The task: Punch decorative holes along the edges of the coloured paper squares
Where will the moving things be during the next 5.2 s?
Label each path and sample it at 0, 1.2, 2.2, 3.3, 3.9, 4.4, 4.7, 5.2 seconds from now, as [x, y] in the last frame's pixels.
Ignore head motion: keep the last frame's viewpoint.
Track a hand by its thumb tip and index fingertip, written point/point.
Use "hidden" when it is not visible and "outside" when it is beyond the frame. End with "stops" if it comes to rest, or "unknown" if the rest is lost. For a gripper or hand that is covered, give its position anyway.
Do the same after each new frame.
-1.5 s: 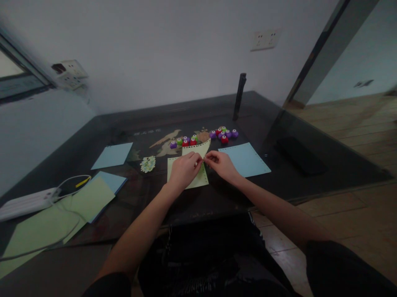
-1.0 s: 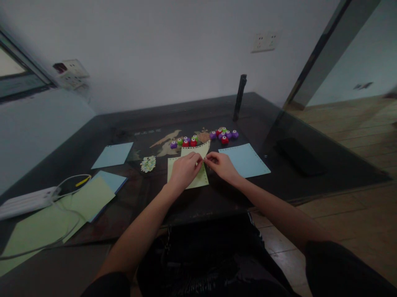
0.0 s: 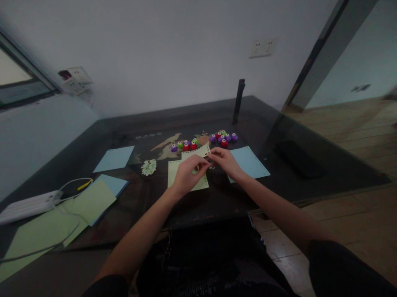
light green punched paper square: [195, 156] [207, 140] [197, 137] [207, 147] [214, 147] [239, 152] [246, 162] [243, 164]
left hand: [208, 166]/[209, 167] [190, 144]/[198, 145] [189, 144]/[190, 141] [197, 148]/[197, 148] [196, 146]/[191, 145] [219, 153]/[216, 151] [225, 160]/[224, 157] [225, 162]/[224, 159]
right hand: [207, 154]/[208, 157] [227, 140]/[227, 142] [219, 148]/[223, 153] [223, 144]/[225, 145] [229, 141]/[231, 141] [251, 144]/[251, 139] [256, 154]/[255, 149] [255, 159]/[253, 154]

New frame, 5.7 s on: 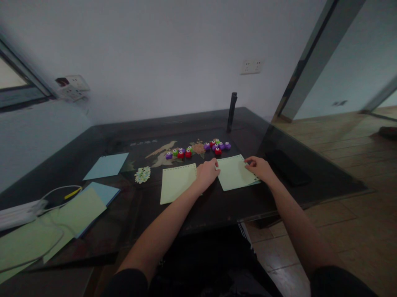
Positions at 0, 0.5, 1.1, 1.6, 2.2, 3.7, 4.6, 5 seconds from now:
light green punched paper square: [236, 172] [234, 172] [221, 175] stops
light green punched paper square: [179, 181] [179, 181] [179, 181] [179, 181] [178, 183] [178, 162] [180, 162] [187, 154]
left hand: [218, 170]/[217, 167] [218, 169]/[218, 169] [172, 167]/[176, 166] [176, 177]/[175, 167] [176, 176]/[174, 168] [170, 166]/[167, 171] [170, 166]/[169, 170] [174, 169]/[174, 175]
right hand: [247, 167]/[245, 163] [247, 167]/[245, 165] [220, 161]/[219, 161] [191, 172]/[191, 164] [192, 171]/[191, 164] [195, 163]/[198, 166] [195, 164]/[200, 166] [201, 158]/[206, 160]

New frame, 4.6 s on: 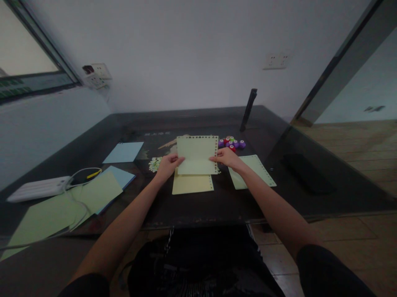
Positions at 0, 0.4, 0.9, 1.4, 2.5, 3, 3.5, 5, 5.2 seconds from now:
light green punched paper square: [197, 155] [206, 149] [223, 143] [225, 144] [226, 138] [227, 134] [227, 133] [221, 134] [221, 134]
small purple craft punch: [182, 148] [182, 148] [182, 148] [182, 148] [215, 160] stops
left hand: [184, 159]/[183, 162] [187, 162]/[187, 168] [189, 168]/[190, 171] [182, 150]/[181, 143] [216, 159]/[216, 156] [219, 161]/[217, 156] [220, 162]/[217, 156] [221, 161]/[219, 160] [222, 162]/[220, 160]
right hand: [209, 159]/[214, 162] [216, 154]/[220, 156] [232, 150]/[231, 153] [234, 152]/[233, 153] [231, 151]/[232, 149] [230, 148]/[232, 148] [230, 148]/[232, 149] [221, 157]/[222, 158] [222, 157]/[223, 158]

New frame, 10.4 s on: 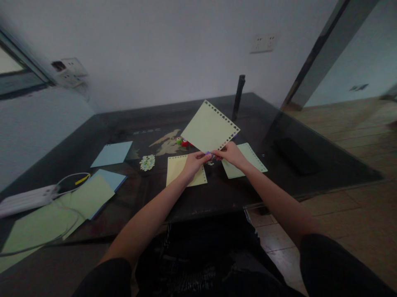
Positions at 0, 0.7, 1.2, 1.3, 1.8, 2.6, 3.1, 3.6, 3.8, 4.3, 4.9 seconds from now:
light green punched paper square: [209, 128] [212, 126] [216, 120] [215, 121] [217, 120] [262, 115] [256, 116] [235, 133] [231, 138] [233, 145] [241, 158]
small purple craft punch: [209, 156] [209, 156] [207, 157] [207, 156] [205, 156] [212, 140] hidden hidden hidden hidden [215, 139]
left hand: [213, 155]/[213, 155] [214, 161]/[214, 155] [210, 159]/[214, 153] [209, 158]/[213, 154] [207, 153]/[209, 153] [215, 143]/[214, 139] unknown
right hand: [212, 152]/[214, 153] [213, 150]/[215, 153] [216, 141]/[215, 151] [215, 142]/[214, 152] [218, 139]/[219, 145] [257, 135]/[256, 138] [256, 135]/[254, 138] [243, 146]/[242, 148] [240, 149]/[239, 151] [248, 143]/[249, 141] [252, 150]/[251, 145]

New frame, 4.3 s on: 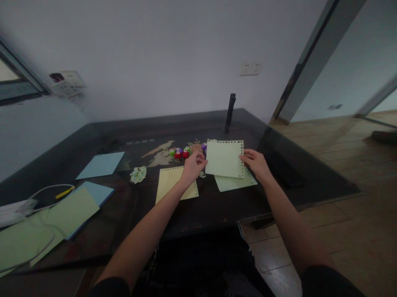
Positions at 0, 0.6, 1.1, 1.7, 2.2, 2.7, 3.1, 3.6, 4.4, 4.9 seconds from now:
light green punched paper square: [225, 158] [233, 171] stops
left hand: [207, 162]/[203, 160] [216, 176]/[216, 173] [217, 178]/[219, 176] [218, 179]/[220, 179] [218, 180]/[220, 181] [219, 179]/[219, 179] [195, 170]/[197, 170] [172, 173]/[170, 163] [173, 178]/[171, 168] [170, 174]/[170, 165]
right hand: [239, 156]/[239, 154] [243, 162]/[242, 158] [242, 165]/[241, 161] [243, 165]/[241, 161] [244, 166]/[241, 161] [243, 168]/[242, 157] [231, 160]/[229, 157] [187, 171]/[185, 164] stops

